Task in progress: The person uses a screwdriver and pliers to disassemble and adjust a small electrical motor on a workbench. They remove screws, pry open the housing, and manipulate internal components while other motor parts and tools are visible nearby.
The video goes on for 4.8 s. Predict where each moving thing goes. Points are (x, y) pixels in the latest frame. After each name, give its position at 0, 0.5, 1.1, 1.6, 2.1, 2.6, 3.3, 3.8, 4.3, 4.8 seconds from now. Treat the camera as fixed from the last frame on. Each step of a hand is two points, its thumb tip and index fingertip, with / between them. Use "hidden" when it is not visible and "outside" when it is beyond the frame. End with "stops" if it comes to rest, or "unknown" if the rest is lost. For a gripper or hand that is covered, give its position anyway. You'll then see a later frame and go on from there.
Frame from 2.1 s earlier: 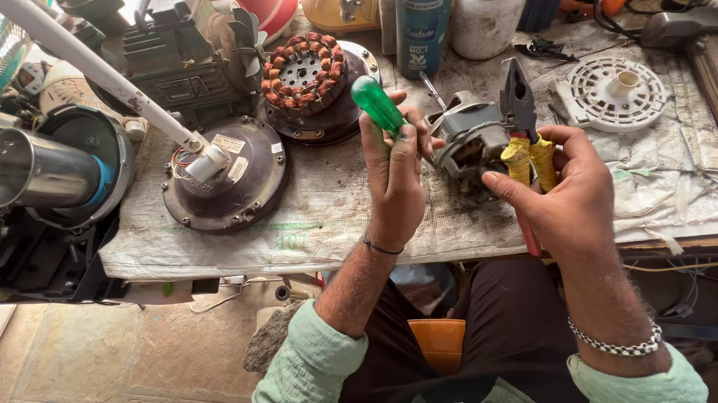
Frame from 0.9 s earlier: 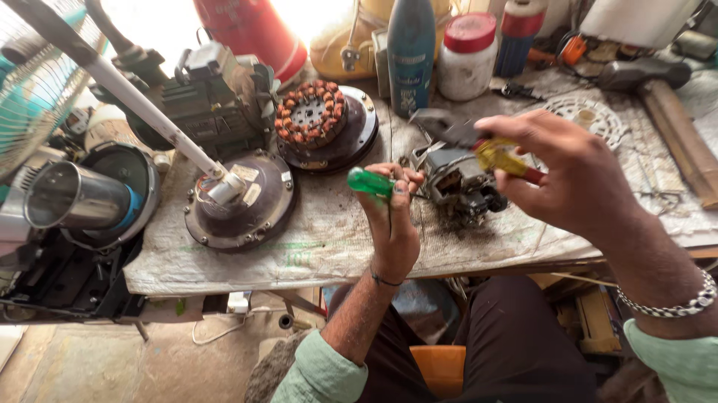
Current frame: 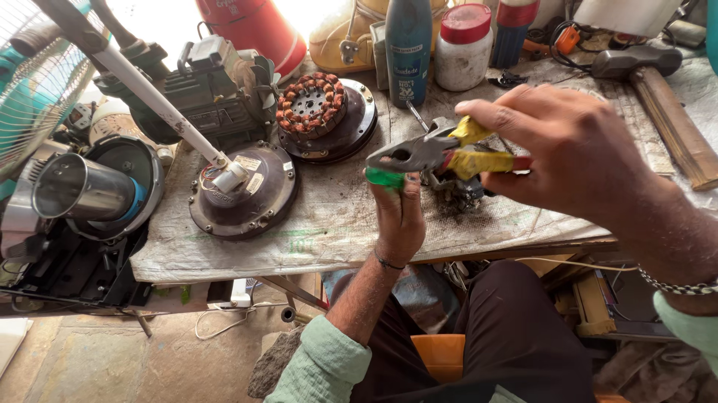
green-handled screwdriver: (390, 179) (395, 177) (384, 183) (390, 184) (396, 191) (398, 189) (406, 230) (407, 227) (405, 225) (420, 226)
pliers with yellow-taped red handles: (458, 150) (434, 111) (468, 107) (464, 116) (461, 124) (462, 137) (470, 149) (469, 150) (467, 150) (465, 162)
left hand: (410, 179)/(396, 161) (413, 176)/(408, 173) (400, 176)/(394, 170) (413, 176)/(398, 172) (420, 181)/(403, 177) (421, 181)/(409, 179) (425, 229)/(416, 216) (428, 224)/(418, 212) (425, 223)/(415, 212) (436, 221)/(431, 206)
right hand: (481, 178)/(467, 109) (447, 119)/(438, 89) (498, 110)/(480, 62) (495, 107)/(481, 72) (499, 112)/(479, 81) (506, 122)/(481, 92) (505, 126)/(483, 106) (508, 127)/(481, 107) (507, 126)/(484, 106) (509, 138)/(484, 115)

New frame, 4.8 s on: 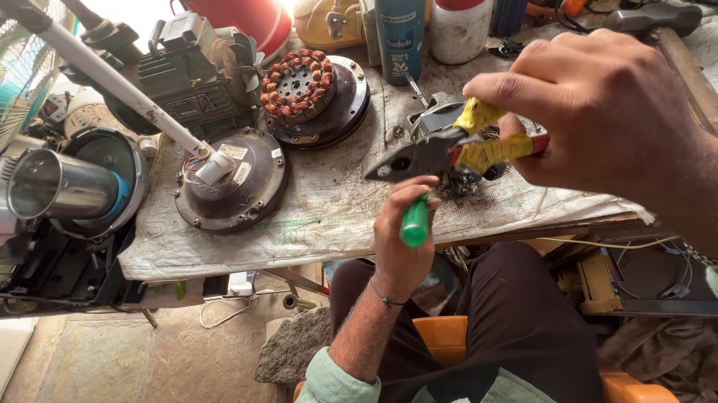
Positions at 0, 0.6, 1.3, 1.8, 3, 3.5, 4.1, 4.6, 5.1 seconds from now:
green-handled screwdriver: (418, 210) (408, 199) (395, 186) (397, 187) (396, 197) (400, 192) (405, 187) (397, 186) (404, 189)
pliers with yellow-taped red handles: (464, 141) (491, 144) (432, 137) (427, 137) (408, 163) (406, 175) (440, 102) (456, 80) (454, 86)
small grey electric motor: (455, 151) (455, 151) (455, 151) (455, 151) (455, 151) (455, 151) (448, 154) (475, 136) (473, 139)
left hand: (436, 204)/(429, 189) (414, 196)/(420, 182) (416, 181)/(410, 168) (414, 181)/(402, 174) (418, 183)/(407, 165) (412, 181)/(407, 164) (419, 178)/(409, 169) (413, 185)/(397, 179) (421, 186)/(407, 180)
right hand: (513, 113)/(485, 89) (519, 121)/(479, 45) (509, 117)/(455, 68) (506, 118)/(453, 73) (495, 145)/(437, 102) (479, 138)/(436, 106) (448, 128)/(487, 104) (463, 134)/(495, 77) (461, 136)/(491, 77)

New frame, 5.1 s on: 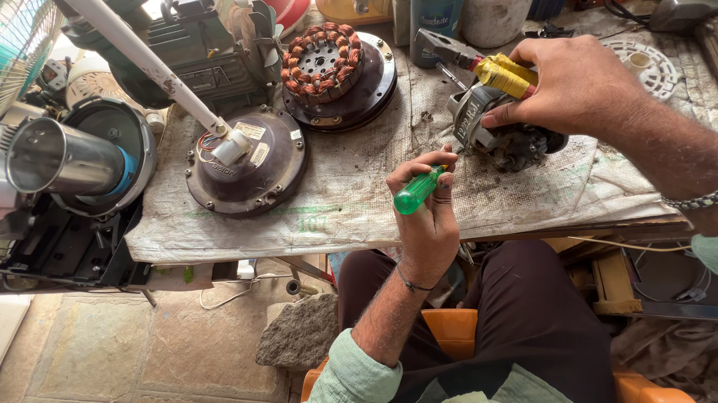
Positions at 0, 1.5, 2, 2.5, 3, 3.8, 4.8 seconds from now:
green-handled screwdriver: (430, 179) (607, 116) (637, 118) (613, 148) (512, 149) (592, 56) (581, 173)
pliers with yellow-taped red handles: (494, 71) (617, 118) stops
small grey electric motor: (503, 129) (508, 134) (479, 122) (435, 142) (473, 159) (511, 132) (506, 140)
left hand: (447, 177)/(434, 170) (510, 194)/(473, 66) (477, 178)/(437, 74) (435, 206)/(410, 80) (455, 225)/(492, 107) (515, 184)/(510, 58) (544, 172)/(495, 93)
right hand: (487, 125)/(523, 64) (558, 141)/(623, 107) (591, 156)/(631, 142) (581, 171)/(621, 159) (500, 176)/(514, 164) (568, 83)/(595, 73) (581, 195)/(600, 168)

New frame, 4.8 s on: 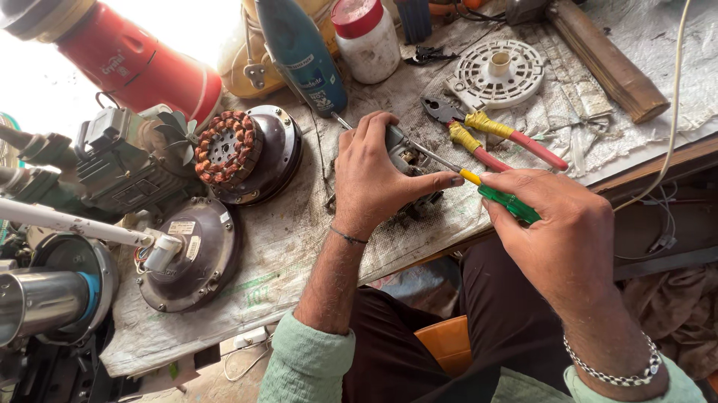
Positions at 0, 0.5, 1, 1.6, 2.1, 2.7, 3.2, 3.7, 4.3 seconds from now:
green-handled screwdriver: (476, 180) (474, 184) (469, 189) (466, 185) (467, 178) (469, 178) (469, 180) (466, 198) (465, 190)
left hand: (456, 182)/(392, 123) (448, 193)/(380, 115) (442, 189)/(382, 126) (447, 180)/(380, 123) (443, 177)/(384, 122) (451, 174)/(378, 120) (442, 174)/(381, 123) (440, 178)/(385, 127) (441, 179)/(380, 122)
right hand: (485, 199)/(488, 173) (479, 197)/(492, 172) (469, 202)/(476, 177) (475, 207)/(474, 181) (471, 201)/(468, 168) (478, 196)/(468, 176) (483, 194)/(466, 177) (467, 214)/(456, 176) (480, 192)/(457, 182)

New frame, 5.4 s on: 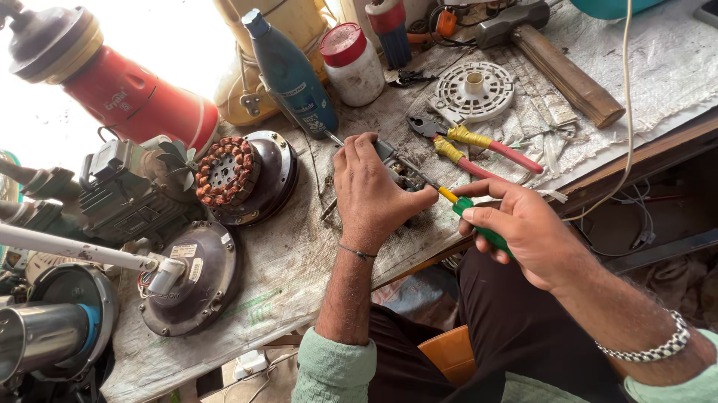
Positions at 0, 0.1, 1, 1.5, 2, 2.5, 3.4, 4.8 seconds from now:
left hand: (428, 189)/(372, 138) (428, 188)/(373, 139) (428, 191)/(384, 141) stops
right hand: (470, 212)/(458, 197) (474, 209)/(458, 195) (459, 205)/(447, 190) (465, 221)/(449, 187) (461, 209)/(449, 189) (471, 208)/(460, 190) (460, 211)/(443, 195) (454, 212)/(453, 183)

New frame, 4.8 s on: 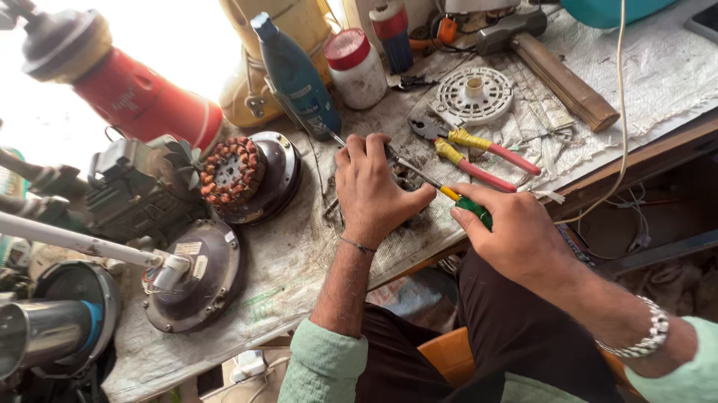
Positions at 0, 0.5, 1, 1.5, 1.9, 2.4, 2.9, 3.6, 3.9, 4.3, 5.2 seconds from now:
right hand: (454, 213)/(454, 185) (460, 204)/(447, 202) (449, 214)/(447, 185) (466, 216)/(460, 189) (458, 224)/(449, 196) (455, 225)/(447, 199) (456, 225)/(447, 197) (459, 213)/(446, 193) stops

